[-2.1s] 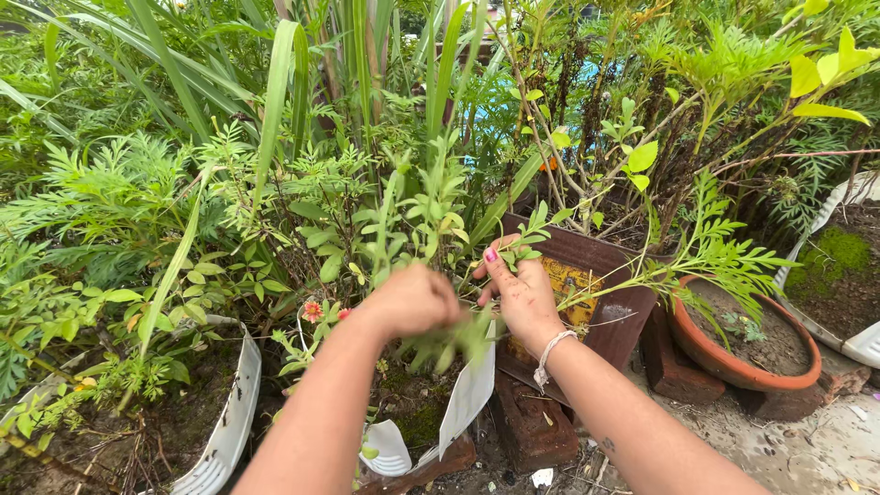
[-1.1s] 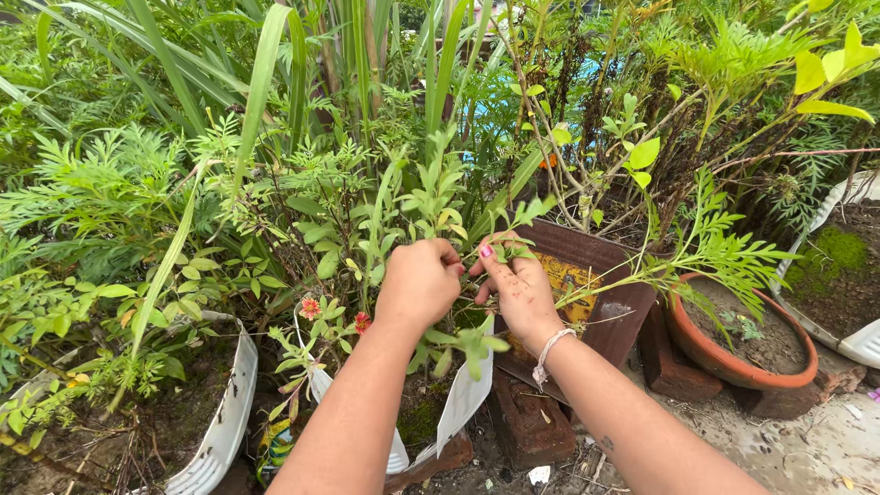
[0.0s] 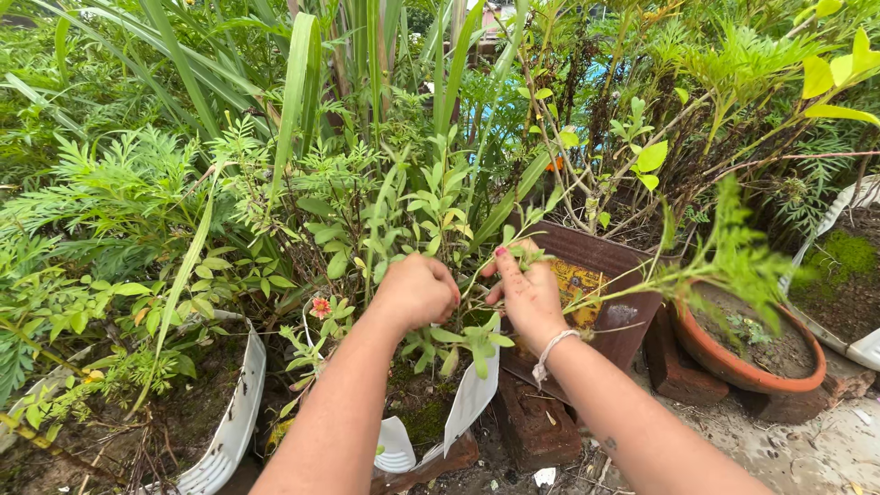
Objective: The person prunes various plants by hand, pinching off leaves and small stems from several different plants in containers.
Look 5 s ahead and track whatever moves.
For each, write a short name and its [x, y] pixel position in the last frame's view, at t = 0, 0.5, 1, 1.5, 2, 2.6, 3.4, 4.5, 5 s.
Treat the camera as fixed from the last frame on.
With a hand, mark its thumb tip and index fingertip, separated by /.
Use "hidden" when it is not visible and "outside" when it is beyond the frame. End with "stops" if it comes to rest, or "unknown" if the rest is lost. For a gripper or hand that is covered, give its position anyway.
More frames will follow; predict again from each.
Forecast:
feathery green marigold sprig: [708, 268] [709, 270] [708, 270] [719, 311] [717, 294] [723, 319] [726, 294] [710, 273] [713, 276]
left hand: [443, 311]/[454, 305] [439, 295]/[468, 289] [459, 300]/[451, 285] [444, 280]/[454, 277] [453, 303]/[452, 282] [472, 303]/[467, 293] [429, 277]/[431, 258] [460, 274]/[457, 271] [445, 282]/[447, 267]
right hand: [498, 254]/[493, 269] [504, 248]/[502, 259] [487, 263]/[487, 254] [473, 288]/[470, 294] [466, 303]/[467, 302] [483, 309]/[474, 305] [467, 301]/[481, 273] [471, 275]/[473, 261] [498, 264]/[489, 257]

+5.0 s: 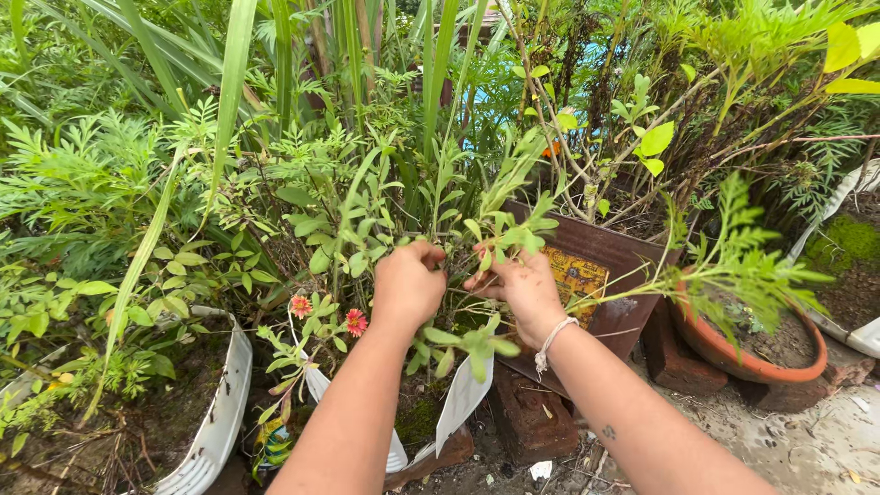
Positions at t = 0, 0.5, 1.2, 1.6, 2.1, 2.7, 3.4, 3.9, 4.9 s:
feathery green marigold sprig: [718, 268] [723, 268] [722, 274] [726, 263] [725, 272] [724, 274] [719, 280] [729, 286] [732, 292]
left hand: [437, 276]/[439, 261] [451, 256]/[450, 249] [438, 262]/[444, 251] [461, 258]/[460, 252] [448, 262]/[450, 252] [455, 278]/[454, 271] [458, 275]/[467, 255] [455, 275]/[458, 266] [448, 267]/[438, 271]

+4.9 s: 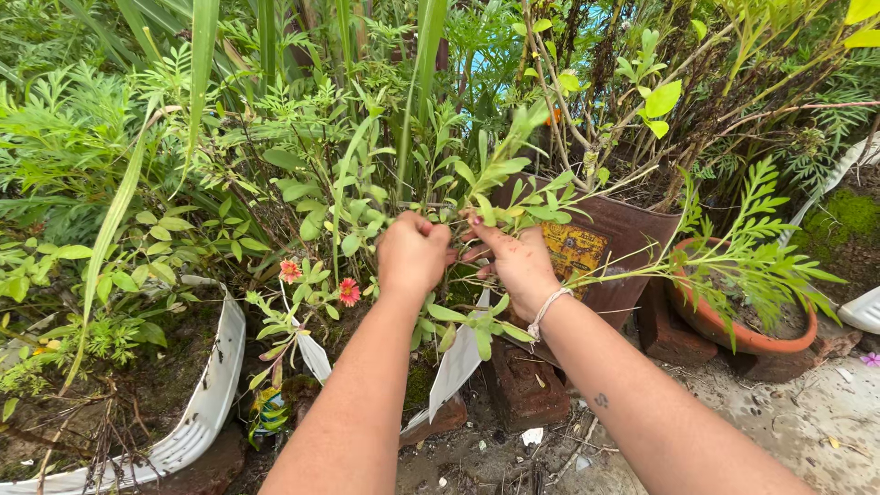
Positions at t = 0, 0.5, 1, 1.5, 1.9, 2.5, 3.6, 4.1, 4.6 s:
feathery green marigold sprig: [729, 257] [726, 247] [721, 231] [725, 245] [727, 239] [727, 243] [726, 251] [729, 250] [732, 255]
left hand: [440, 232]/[430, 237] [432, 229]/[432, 232] [442, 235]/[438, 237] [422, 219]/[417, 220] [455, 239]/[455, 232] [453, 254]/[454, 242] [427, 260]/[436, 248] [439, 247]/[445, 244] [433, 280]/[437, 265]

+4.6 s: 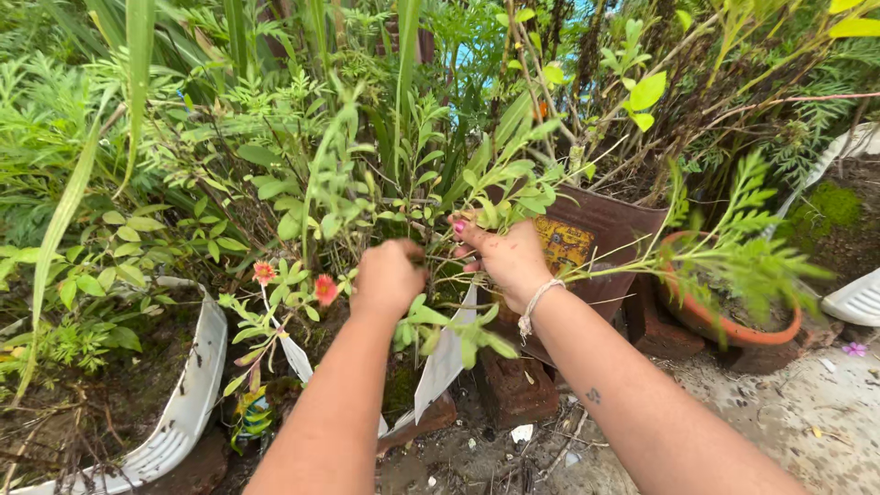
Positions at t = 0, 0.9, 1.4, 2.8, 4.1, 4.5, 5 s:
feathery green marigold sprig: [722, 250] [721, 250] [725, 252] [714, 231] [722, 247] [723, 244] [710, 217]
left hand: [419, 280]/[423, 264] [426, 235]/[427, 223] [432, 237]/[432, 223] [420, 241]/[431, 227] [432, 248]/[439, 236] [448, 225]/[450, 213] [421, 197]/[418, 192]
right hand: [459, 227]/[458, 224] [452, 239]/[445, 224] [445, 238]/[445, 235] [450, 228]/[452, 228] [475, 215]/[466, 220] [476, 209]/[470, 220] [497, 176]/[493, 173]

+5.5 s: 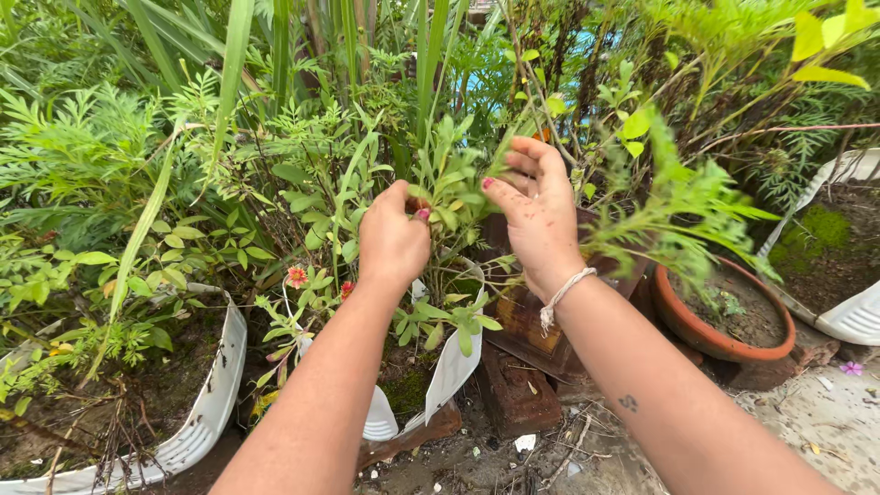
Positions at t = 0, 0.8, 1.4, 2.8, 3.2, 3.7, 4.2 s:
feathery green marigold sprig: [667, 213] [580, 164] [599, 166] [580, 151] [583, 132] [599, 157] [583, 156]
left hand: [420, 211]/[416, 208] [339, 186]/[340, 181] [317, 362]/[306, 380] [344, 358]/[358, 316] [364, 370]/[378, 310] [374, 409]/[395, 347] [361, 352]/[369, 336]
right hand: [488, 184]/[516, 140] [454, 291]/[460, 248] [419, 403]/[397, 375] [381, 260]/[394, 293] [374, 275]/[372, 285] [383, 299]/[382, 301] [388, 316]/[391, 319]

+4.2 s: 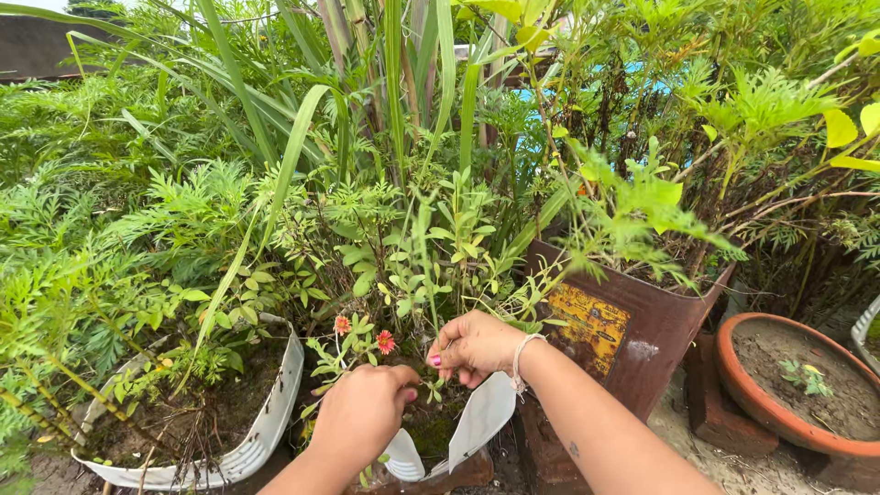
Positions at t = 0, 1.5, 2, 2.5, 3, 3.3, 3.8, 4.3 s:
feathery green marigold sprig: [626, 220] [575, 202] [563, 193] [563, 192] [585, 196] [575, 189] [544, 191] [501, 237]
left hand: [405, 393]/[414, 378] [420, 367]/[419, 360] [418, 366]/[418, 365] [405, 361]/[410, 366] [387, 370]/[386, 350] [424, 376]/[427, 358] [416, 379]/[425, 371] [386, 401]/[406, 378]
right hand: [433, 361]/[436, 363] [445, 373]/[436, 369] [436, 370]/[436, 369] [443, 368]/[441, 376] [449, 365]/[445, 374] [446, 371]/[443, 374] [435, 378]/[441, 369] [472, 405]/[466, 397]

